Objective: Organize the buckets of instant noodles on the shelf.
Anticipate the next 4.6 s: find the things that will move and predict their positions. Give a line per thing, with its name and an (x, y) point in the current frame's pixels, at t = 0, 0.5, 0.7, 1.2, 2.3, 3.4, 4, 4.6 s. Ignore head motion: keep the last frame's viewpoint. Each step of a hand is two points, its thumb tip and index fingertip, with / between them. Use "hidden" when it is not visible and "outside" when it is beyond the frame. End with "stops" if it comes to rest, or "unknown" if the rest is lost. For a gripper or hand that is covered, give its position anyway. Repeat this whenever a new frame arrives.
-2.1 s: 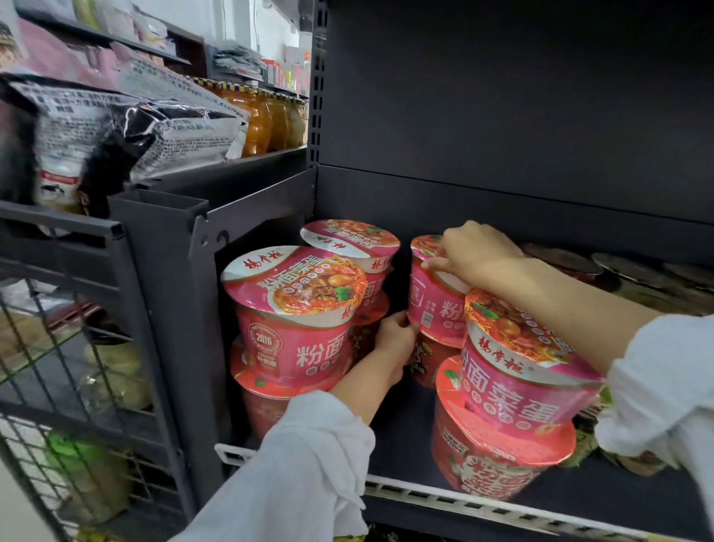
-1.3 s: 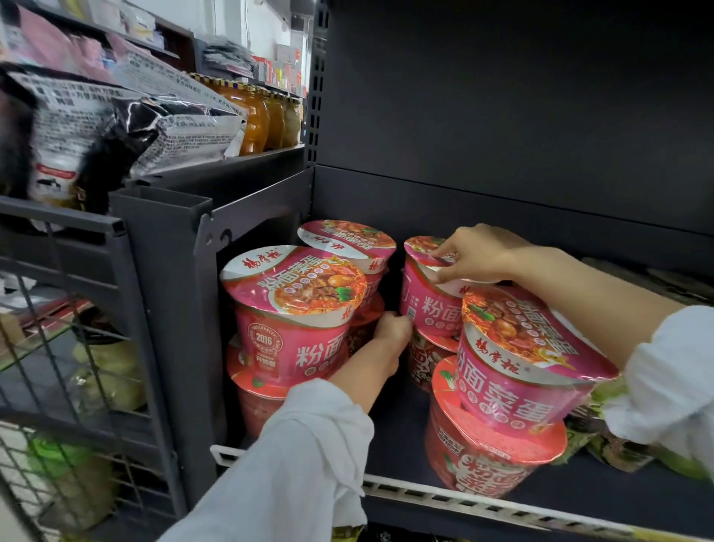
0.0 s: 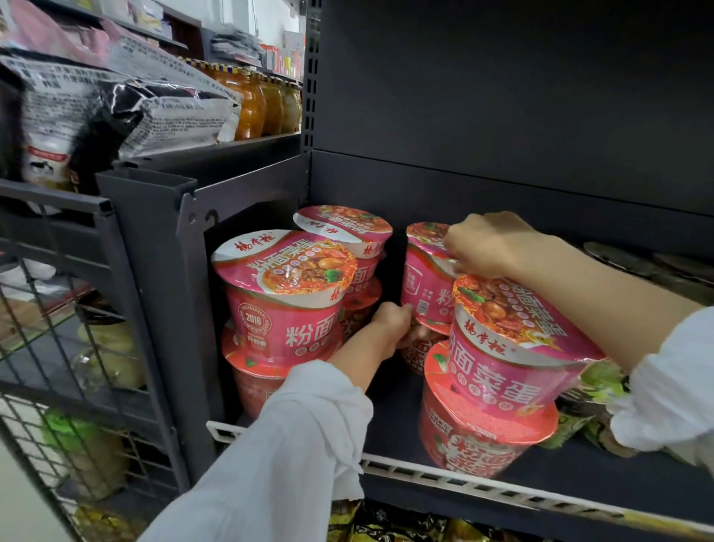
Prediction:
pink instant noodle bucket: (435, 279) (428, 275) (429, 274) (436, 279) (449, 301) (449, 301) (449, 301) hidden
red instant noodle bucket: (422, 346) (418, 341) (419, 341) (423, 346) (421, 392) (421, 392) hidden hidden
pink instant noodle bucket: (286, 297) (286, 297) (286, 297) (286, 297) (286, 297) (348, 312) (358, 329) (374, 317)
red instant noodle bucket: (262, 382) (262, 382) (262, 382) (262, 382) (262, 382) (323, 407) (356, 404) (355, 401)
pink instant noodle bucket: (347, 237) (347, 237) (347, 237) (347, 237) (347, 237) (347, 237) (347, 237) (332, 244)
red instant noodle bucket: (358, 311) (358, 311) (358, 311) (358, 311) (358, 311) (358, 311) (358, 311) (322, 308)
left hand: (408, 305)/(419, 318) (408, 306)/(404, 316) (408, 308)/(412, 298) (412, 305)/(425, 308) (351, 366)/(367, 353) (290, 367)/(289, 352) (320, 345)/(314, 322) (279, 297)/(286, 294)
right hand: (456, 257)/(468, 258) (442, 264)/(445, 252) (436, 261)/(442, 256) (435, 264)/(441, 251) (362, 315)/(357, 307) (352, 386)/(368, 398) (345, 306)/(358, 269) (332, 223)/(343, 216)

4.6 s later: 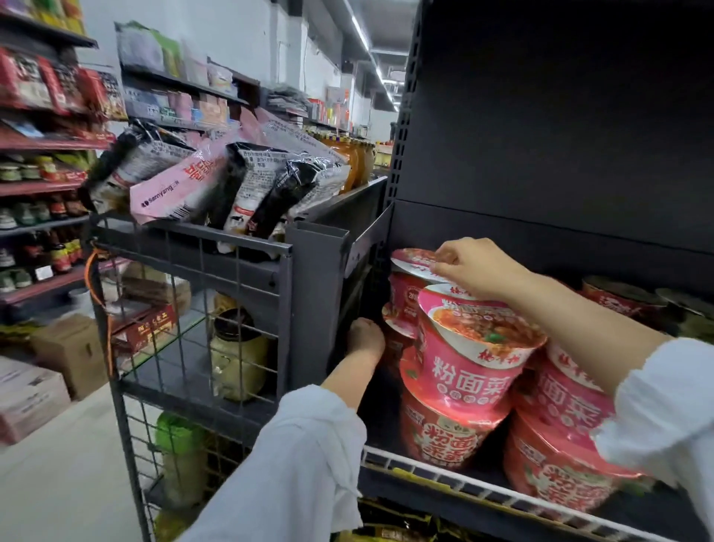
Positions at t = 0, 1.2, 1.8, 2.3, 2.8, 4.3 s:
pink instant noodle bucket: (416, 282) (416, 294) (411, 296) (415, 291) stops
red instant noodle bucket: (397, 339) (404, 350) (403, 355) (404, 344) (403, 351) (406, 351)
left hand: (368, 326)/(369, 324) (385, 309)/(380, 311) (389, 302)/(386, 318) (397, 311)/(404, 311) (389, 313)/(391, 317) (396, 321)/(390, 325)
right hand: (431, 265)/(435, 259) (406, 275)/(411, 265) (398, 272)/(396, 259) (413, 273)/(417, 261) (402, 273)/(416, 264) (411, 277)/(423, 268)

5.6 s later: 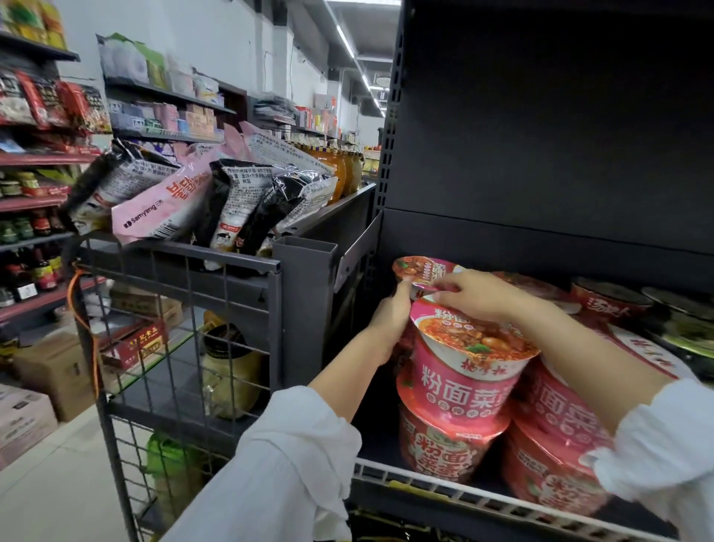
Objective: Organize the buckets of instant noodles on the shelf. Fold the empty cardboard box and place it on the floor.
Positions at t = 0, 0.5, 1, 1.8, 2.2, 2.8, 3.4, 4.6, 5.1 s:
pink instant noodle bucket: (466, 363) (457, 366) (452, 360) (447, 351) (447, 351) hidden hidden hidden hidden
left hand: (410, 275)/(432, 305) (436, 318)/(435, 335) (440, 311)/(417, 304) outside unknown
right hand: (432, 292)/(430, 283) (453, 317)/(449, 302) (482, 327)/(467, 317) outside unknown

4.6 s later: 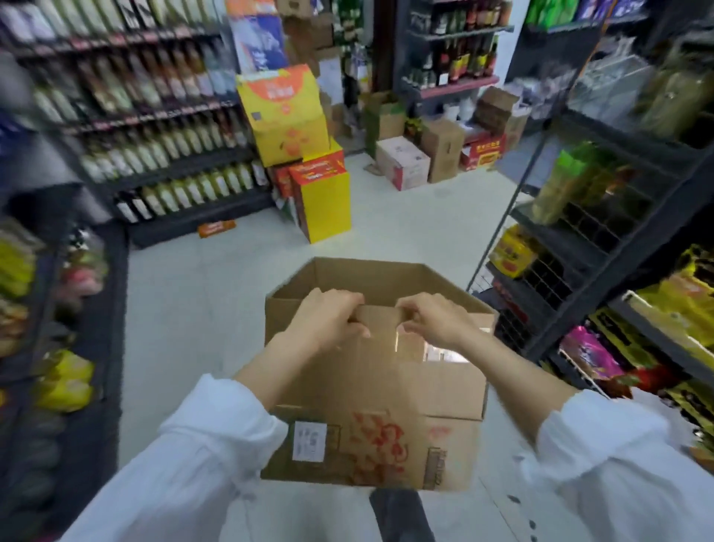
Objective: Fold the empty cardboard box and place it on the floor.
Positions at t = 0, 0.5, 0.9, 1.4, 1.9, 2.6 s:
open brown cardboard box: (379, 369) (333, 171) (305, 95) (299, 70) (287, 80) (286, 100)
left hand: (371, 328)/(356, 314) (321, 162)/(307, 146) (293, 88)/(280, 91) (281, 75)/(276, 79) (260, 92)/(261, 93) (246, 121)/(250, 124)
right hand: (403, 325)/(403, 328) (340, 159)/(343, 157) (307, 92)/(309, 94) (295, 77)/(294, 76) (268, 98)/(265, 94) (253, 133)/(252, 126)

